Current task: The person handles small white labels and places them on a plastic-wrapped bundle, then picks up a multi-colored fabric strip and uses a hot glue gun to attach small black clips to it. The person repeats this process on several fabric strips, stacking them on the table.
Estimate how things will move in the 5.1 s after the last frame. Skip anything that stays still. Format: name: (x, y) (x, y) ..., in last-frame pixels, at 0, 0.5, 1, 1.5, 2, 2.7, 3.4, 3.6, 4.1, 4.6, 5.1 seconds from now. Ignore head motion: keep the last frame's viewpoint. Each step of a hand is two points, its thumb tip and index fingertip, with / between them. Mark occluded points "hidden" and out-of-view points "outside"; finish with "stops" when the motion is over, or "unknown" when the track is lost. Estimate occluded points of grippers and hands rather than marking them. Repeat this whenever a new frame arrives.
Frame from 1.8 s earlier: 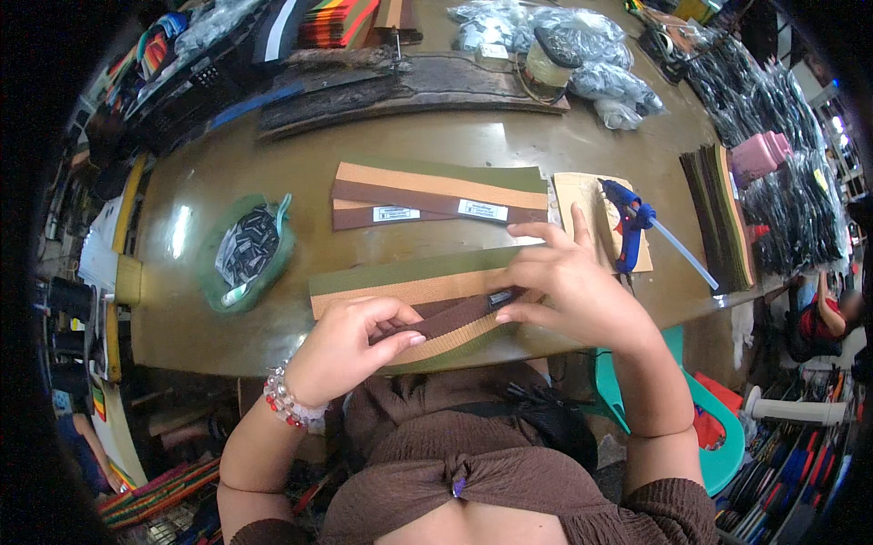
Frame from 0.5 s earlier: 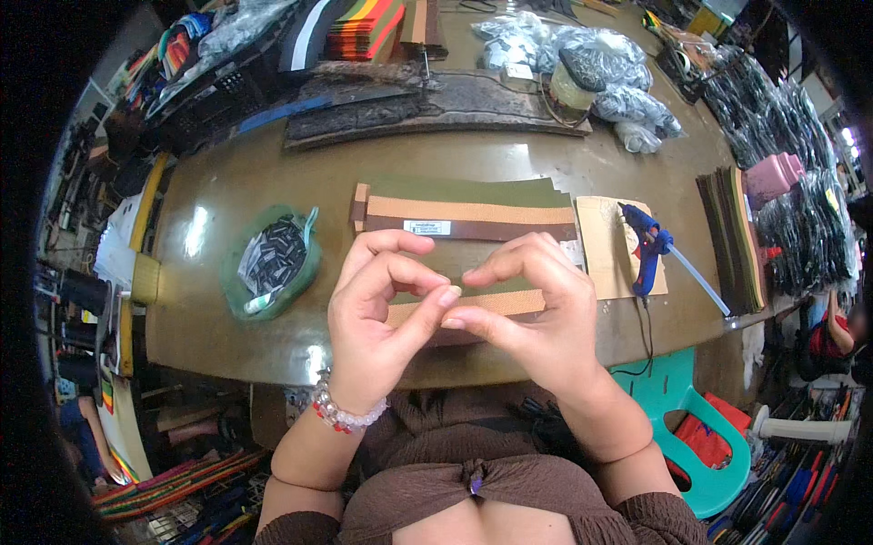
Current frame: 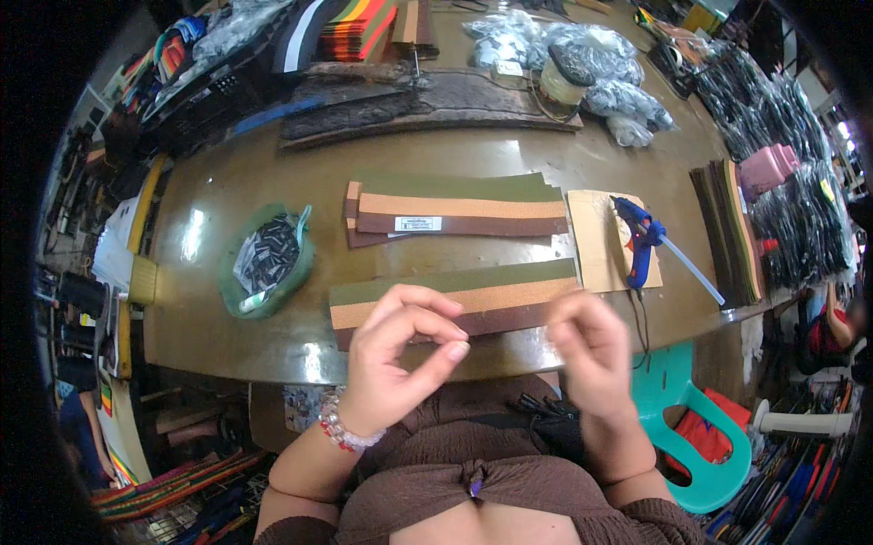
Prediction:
blue hot glue gun: (641, 234) (641, 234) (641, 234) (654, 201) (564, 303) (584, 334) (637, 237) stops
small white label: hidden hidden hidden hidden hidden hidden hidden hidden (239, 241) (486, 386) (508, 316)
left hand: (461, 347)/(455, 338) (388, 305)/(387, 296) (375, 290)/(377, 276) (346, 293)/(347, 282) (381, 309)/(373, 296) (377, 309)/(370, 296) (221, 252)/(223, 245) (246, 258)/(245, 252) (239, 252)/(233, 249) (489, 397)/(488, 376) (486, 313)/(482, 300)

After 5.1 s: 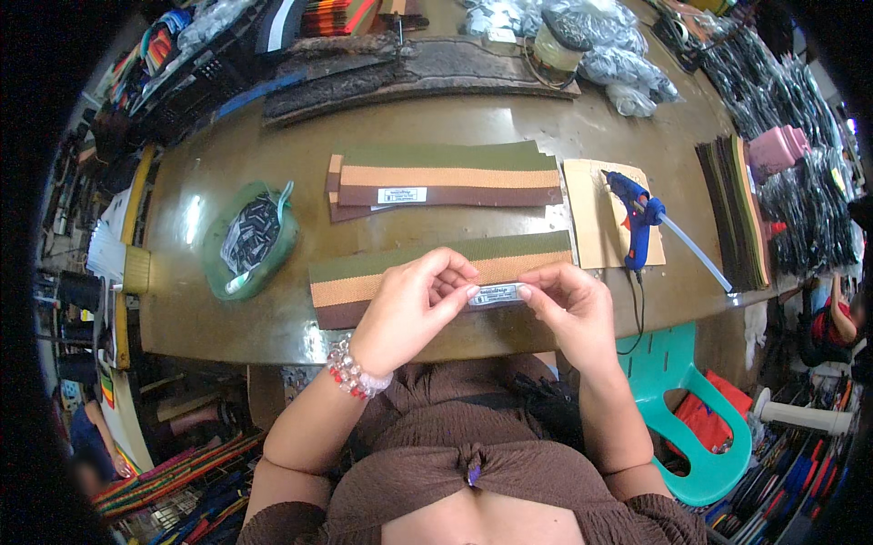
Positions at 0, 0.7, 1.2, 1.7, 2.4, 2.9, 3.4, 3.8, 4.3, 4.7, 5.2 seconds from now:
blue hot glue gun: (638, 213) (638, 213) (638, 213) (638, 213) (638, 213) (638, 213) (640, 212) (658, 166) (540, 308) (557, 301) (484, 324)
left hand: (471, 289)/(468, 276) (465, 305)/(471, 290) (389, 291)/(397, 263) (263, 260)/(268, 249) (259, 246)/(255, 243) (277, 249)/(272, 238) (274, 252)/(271, 235) (275, 250)/(278, 230) (287, 234)/(284, 219) (285, 256)/(285, 249) (375, 252)/(384, 232)
right hand: (518, 295)/(520, 281) (523, 298)/(528, 275) (496, 343)/(522, 283) (499, 335)/(525, 281) (498, 334)/(521, 282) (496, 332)/(520, 280) (630, 234)/(653, 218) (654, 187)/(676, 185) (519, 338)/(542, 299) (531, 330)/(555, 297) (471, 341)/(510, 312)

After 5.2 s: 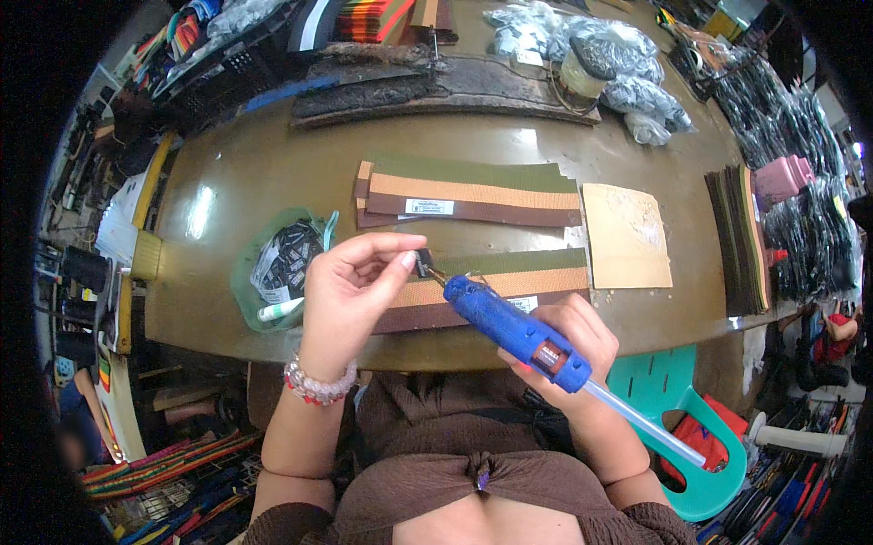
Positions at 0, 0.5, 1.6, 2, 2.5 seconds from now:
blue hot glue gun: (518, 332) (521, 323) (646, 236) stops
green, tan and brown fabric strip: (436, 293) (436, 293) (436, 293) (436, 293) (494, 276)
small white label: (521, 302) (521, 302) (521, 302) (521, 302) (536, 264)
small black clip: (423, 263) (440, 267) (489, 430) (481, 369) (473, 346)
left hand: (408, 260)/(418, 241) (421, 263)/(431, 244) (477, 431)/(495, 425) (406, 339)/(419, 306) (432, 349)/(443, 330)
right hand: (497, 350)/(533, 324) (509, 347)/(541, 331) (489, 437)/(482, 419) (474, 378)/(474, 377) (479, 351)/(472, 350)

